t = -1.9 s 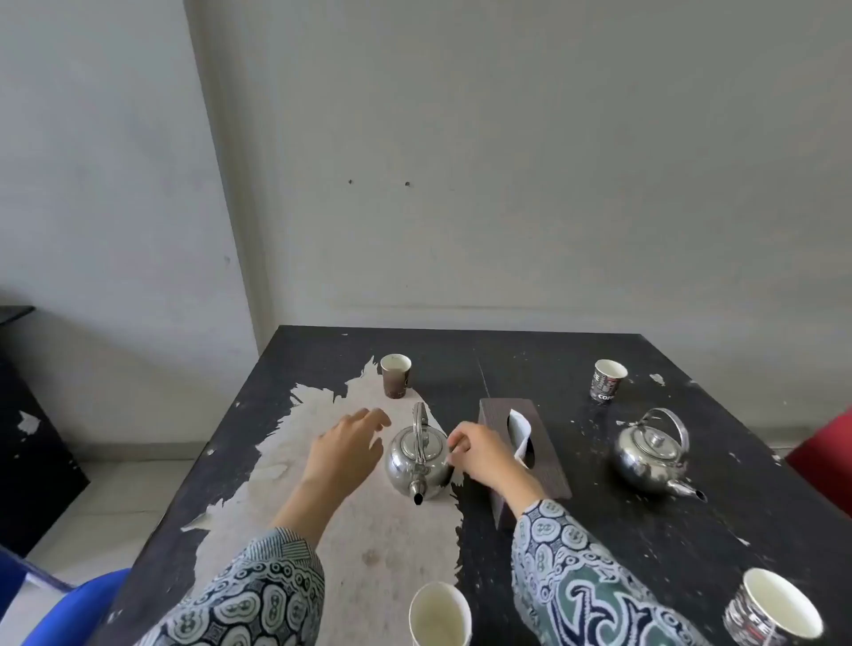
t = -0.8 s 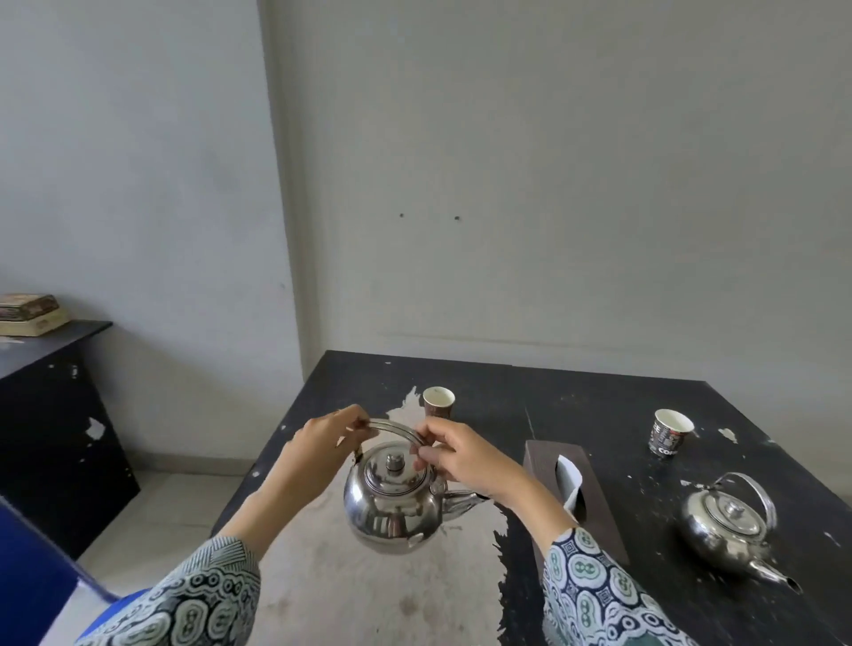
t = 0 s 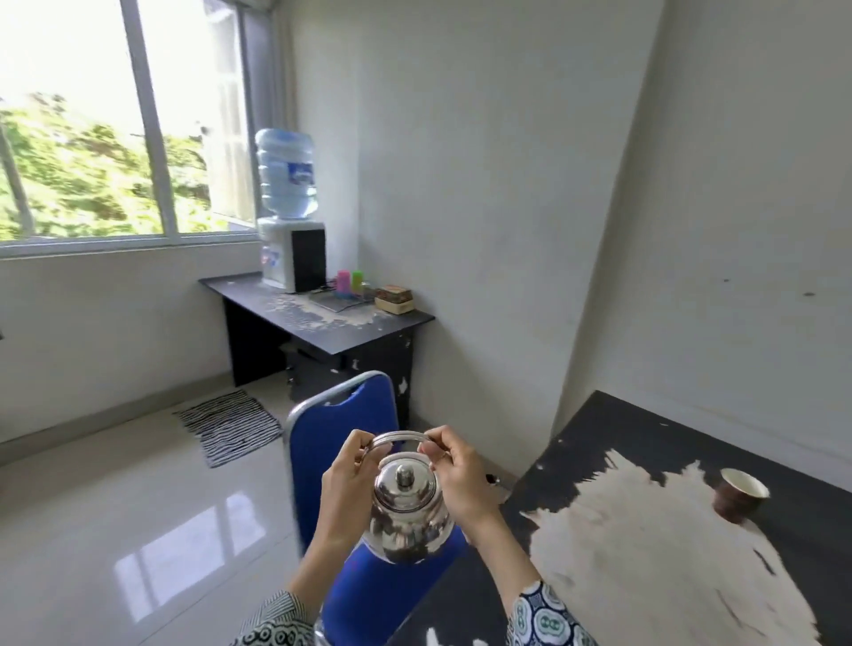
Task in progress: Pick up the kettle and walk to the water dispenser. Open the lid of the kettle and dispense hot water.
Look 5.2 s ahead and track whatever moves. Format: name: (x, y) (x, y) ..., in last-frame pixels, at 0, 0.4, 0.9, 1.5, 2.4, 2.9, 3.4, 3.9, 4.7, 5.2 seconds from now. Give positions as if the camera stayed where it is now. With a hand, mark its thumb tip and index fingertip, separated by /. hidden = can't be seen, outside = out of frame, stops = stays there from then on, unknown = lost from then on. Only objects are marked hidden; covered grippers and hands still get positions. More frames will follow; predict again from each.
large steel kettle: (406, 513) (239, 442) (195, 363) (199, 289) (227, 267) (240, 268) (242, 268) (245, 276) stops
round steel kettle lid: (405, 481) (235, 414) (189, 342) (193, 272) (222, 253) (236, 253) (238, 251) (240, 258) (238, 253) (237, 250)
left hand: (386, 442)/(384, 458) (232, 396)/(227, 395) (192, 333)/(190, 331) (194, 270)/(193, 268) (223, 258)/(225, 256) (239, 260)/(240, 260) (240, 265)/(244, 259) (232, 272)/(236, 274) (245, 271)/(254, 268) (244, 272)/(252, 274)
right hand: (421, 440)/(417, 454) (267, 387)/(264, 391) (216, 328)/(213, 330) (212, 269)/(209, 268) (235, 256)/(233, 255) (248, 263)/(245, 259) (250, 268)/(244, 258) (237, 277)/(237, 274) (245, 268)/(251, 265) (245, 265)/(250, 264)

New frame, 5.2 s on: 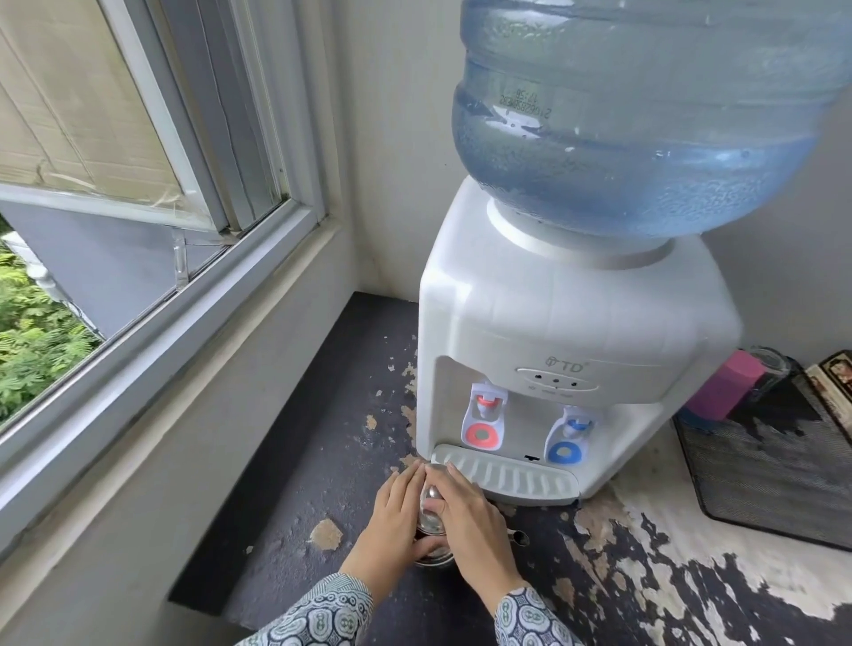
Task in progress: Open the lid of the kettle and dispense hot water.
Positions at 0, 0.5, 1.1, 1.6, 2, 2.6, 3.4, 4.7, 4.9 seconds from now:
large steel kettle: (433, 535) (439, 528) (443, 525) (435, 525) (467, 504) (488, 484) (481, 477) stops
round steel kettle lid: (433, 501) (458, 486) (552, 585) (582, 604) stops
red hot water tap lever: (483, 429) (483, 429) (483, 429) (483, 429) (483, 429) (483, 429) (487, 442) (501, 422) (501, 422)
left hand: (455, 536)/(429, 484) (462, 546)/(434, 459) (462, 549)/(432, 465) (443, 585)/(423, 482) (477, 536)/(443, 446) (503, 524)/(471, 437) (511, 514)/(451, 416) stops
right hand: (426, 493)/(420, 461) (450, 475)/(442, 473) (534, 580)/(541, 564) (506, 549)/(501, 533) (547, 508)/(542, 506) (583, 486)/(579, 483) (497, 429)/(515, 460) (532, 417)/(532, 414) (534, 429)/(524, 413)

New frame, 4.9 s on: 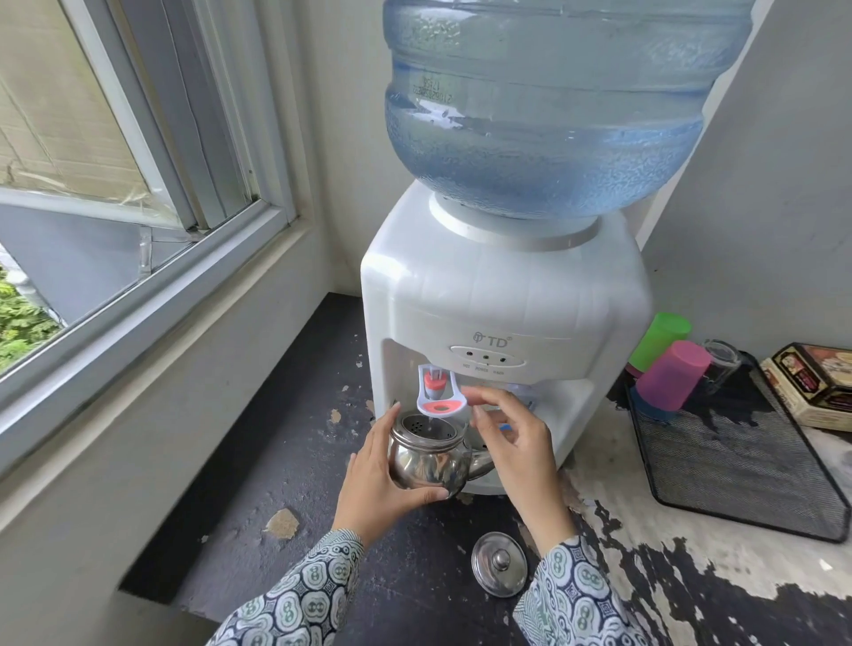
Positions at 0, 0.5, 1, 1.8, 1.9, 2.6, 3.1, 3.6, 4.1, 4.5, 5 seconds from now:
large steel kettle: (430, 456) (430, 455) (428, 455) (426, 458) (426, 457) (426, 458) (421, 469) (430, 466) (425, 468) (405, 499) (404, 534)
red hot water tap lever: (441, 401) (439, 403) (436, 403) (431, 405) (431, 404) (432, 405) (430, 416) stops
left hand: (455, 495)/(403, 399) (455, 496)/(402, 401) (453, 496)/(399, 402) (454, 496)/(399, 403) (452, 496)/(399, 403) (454, 498)/(401, 403) (450, 508)/(405, 431) (446, 519)/(407, 444) (437, 518)/(412, 442) (418, 566)/(394, 494) (412, 605)/(392, 532)
right hand: (471, 408)/(459, 390) (450, 419)/(450, 400) (445, 419)/(444, 405) (437, 421)/(439, 404) (437, 421)/(439, 406) (435, 422)/(440, 408) (450, 442)/(457, 448) (444, 464)/(482, 448) (446, 460)/(506, 444) (430, 505)/(495, 474) (430, 545)/(493, 509)

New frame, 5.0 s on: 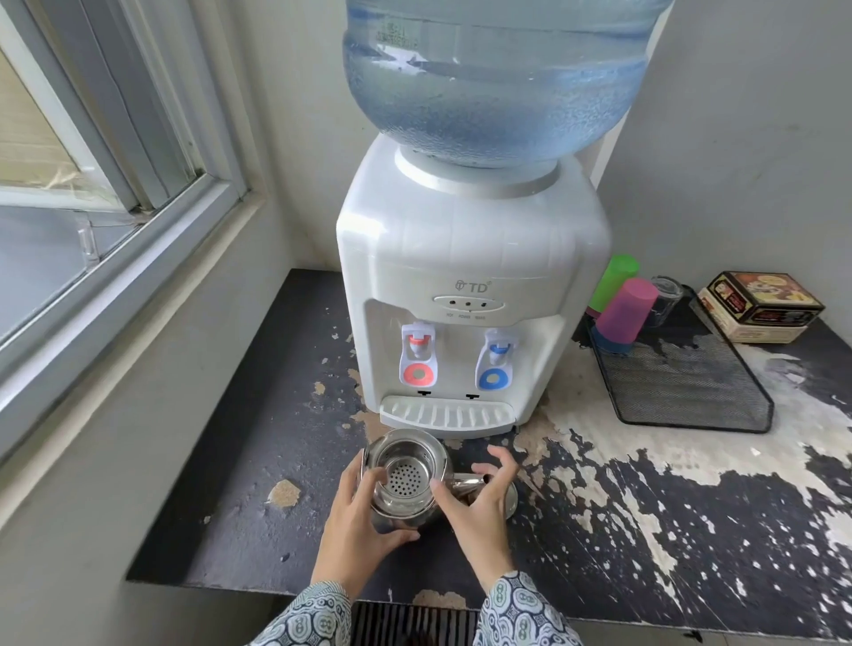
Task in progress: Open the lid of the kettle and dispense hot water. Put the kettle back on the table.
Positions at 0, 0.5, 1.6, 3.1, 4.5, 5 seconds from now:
large steel kettle: (406, 480) (407, 482) (397, 486) (398, 485) outside hidden
round steel kettle lid: (506, 498) (492, 492) (403, 470) (410, 464) hidden hidden
left hand: (421, 539)/(394, 480) (415, 536)/(386, 458) (417, 540)/(374, 440) (413, 515)/(377, 465) outside unknown
right hand: (431, 485)/(484, 445) (489, 488)/(493, 473) (410, 469)/(405, 447) (400, 477)/(392, 453) outside unknown

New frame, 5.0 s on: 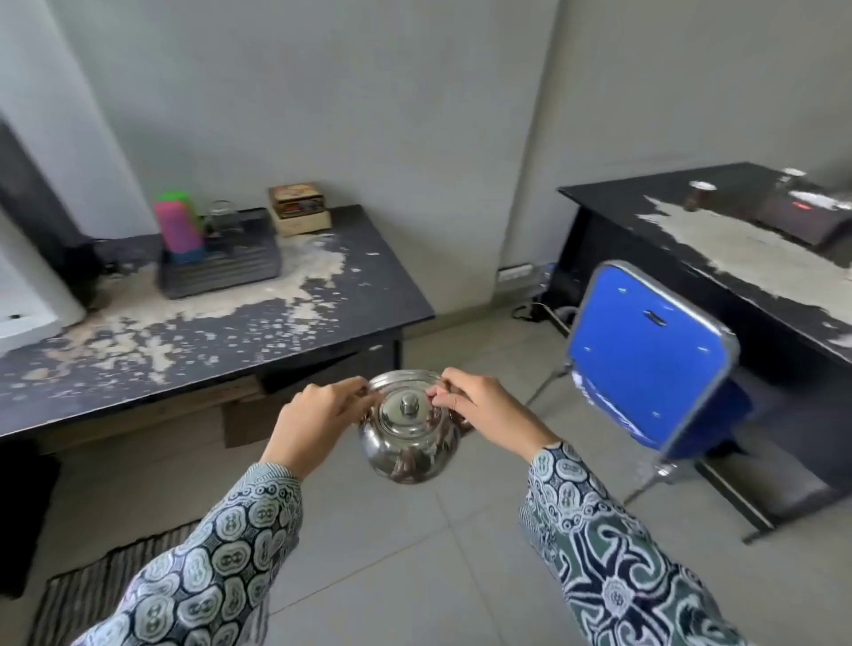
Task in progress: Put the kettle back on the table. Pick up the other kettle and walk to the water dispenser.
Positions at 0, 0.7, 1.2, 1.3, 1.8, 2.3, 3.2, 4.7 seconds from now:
large steel kettle: (409, 432) (812, 356) outside outside outside outside (782, 226) (777, 230)
round steel kettle lid: (409, 409) (833, 333) outside outside outside outside (786, 219) (776, 219)
left hand: (383, 396)/(367, 402) (837, 300)/(798, 304) outside outside outside outside (794, 237)/(783, 214) outside
right hand: (431, 395)/(447, 405) outside outside outside outside outside (809, 212)/(808, 216) outside

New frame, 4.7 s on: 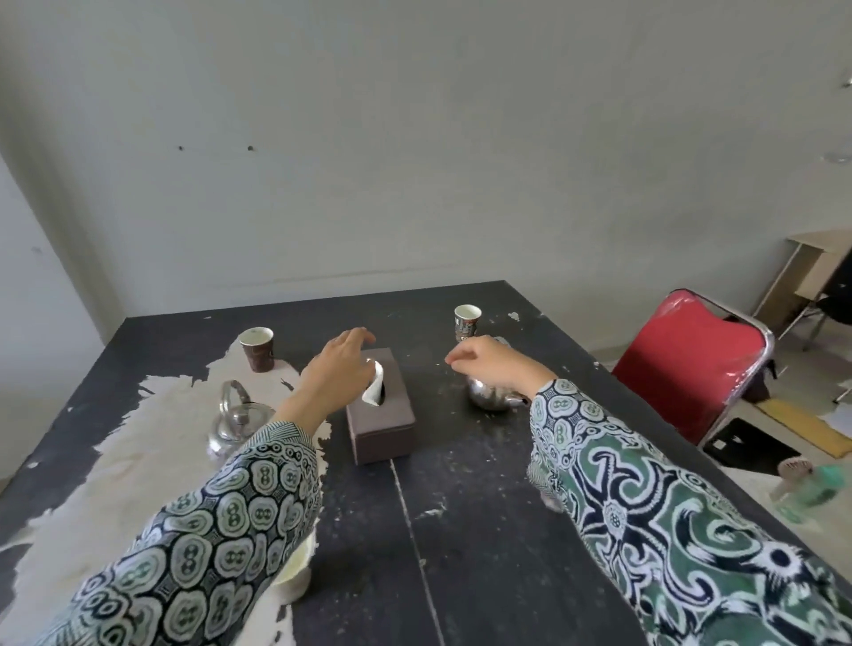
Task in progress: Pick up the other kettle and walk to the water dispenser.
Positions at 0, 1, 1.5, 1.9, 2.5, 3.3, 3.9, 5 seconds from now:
small steel kettle: (491, 390) (493, 380) (449, 347) (332, 339) hidden hidden hidden hidden
left hand: (368, 360)/(373, 336) (422, 438)/(404, 389) (429, 381)/(394, 337) (374, 367)/(266, 292) unknown
right hand: (454, 364)/(444, 363) (510, 363)/(508, 365) (471, 320)/(472, 321) (361, 300)/(364, 300) unknown

